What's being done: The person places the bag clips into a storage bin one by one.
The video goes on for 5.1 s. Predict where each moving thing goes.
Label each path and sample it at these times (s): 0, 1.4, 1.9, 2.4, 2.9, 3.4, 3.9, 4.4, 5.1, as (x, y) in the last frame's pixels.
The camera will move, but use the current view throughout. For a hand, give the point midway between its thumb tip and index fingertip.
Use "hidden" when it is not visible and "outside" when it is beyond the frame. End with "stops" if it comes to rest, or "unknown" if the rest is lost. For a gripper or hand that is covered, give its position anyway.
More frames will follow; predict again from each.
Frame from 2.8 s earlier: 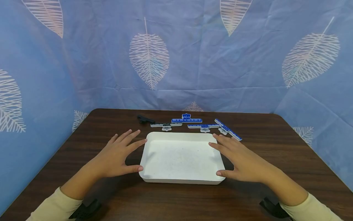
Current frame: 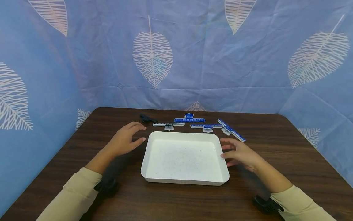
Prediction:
left hand: (150, 134) (150, 125) (150, 121) (150, 120) (151, 119) (153, 120) (154, 123) (151, 125) (148, 124)

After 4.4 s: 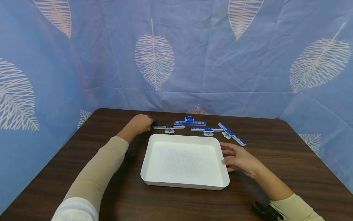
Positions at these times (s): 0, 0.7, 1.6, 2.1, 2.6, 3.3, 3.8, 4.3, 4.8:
plain black bag clip: (154, 124) (151, 126) (146, 125) (149, 129) (154, 133) (166, 136) (173, 141) (178, 145) (181, 152)
left hand: (152, 127) (149, 127) (152, 126) (158, 128) (164, 132) (175, 137) (182, 141) (187, 145) (190, 150)

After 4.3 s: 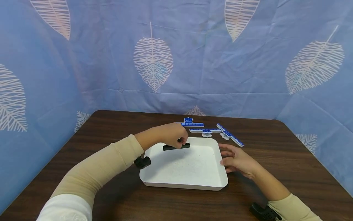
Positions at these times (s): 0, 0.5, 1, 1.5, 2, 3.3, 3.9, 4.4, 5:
plain black bag clip: (177, 146) (179, 153) stops
left hand: (185, 146) (188, 151) (189, 152) (189, 153) (193, 150) (184, 136) (177, 129) (173, 126) (175, 129)

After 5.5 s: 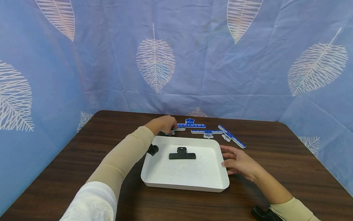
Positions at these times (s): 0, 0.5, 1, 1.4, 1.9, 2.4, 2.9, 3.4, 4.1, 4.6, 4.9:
black and white piano-pattern clip: (172, 130) (171, 130) (168, 129) (167, 127) (168, 124) (171, 126) (175, 133) (180, 141) (184, 158) (185, 168) (184, 170)
left hand: (178, 132) (176, 130) (173, 126) (172, 123) (174, 121) (178, 123) (182, 129) (187, 139) (192, 157) (192, 166) (192, 167)

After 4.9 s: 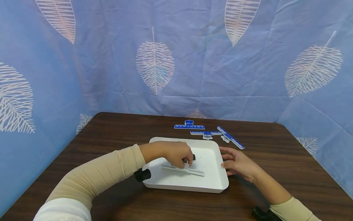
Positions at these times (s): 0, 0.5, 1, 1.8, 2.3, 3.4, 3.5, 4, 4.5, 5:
left hand: (191, 168) (192, 171) (192, 175) (194, 165) (195, 162) (178, 151) (175, 149) (164, 149) (155, 152) (152, 152)

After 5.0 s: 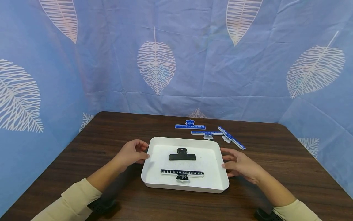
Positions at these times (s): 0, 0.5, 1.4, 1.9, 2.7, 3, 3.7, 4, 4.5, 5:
right hand: (225, 156) (227, 157) (233, 162) (234, 152) (233, 144) (232, 142) (230, 137) (229, 137) (231, 138) (235, 139)

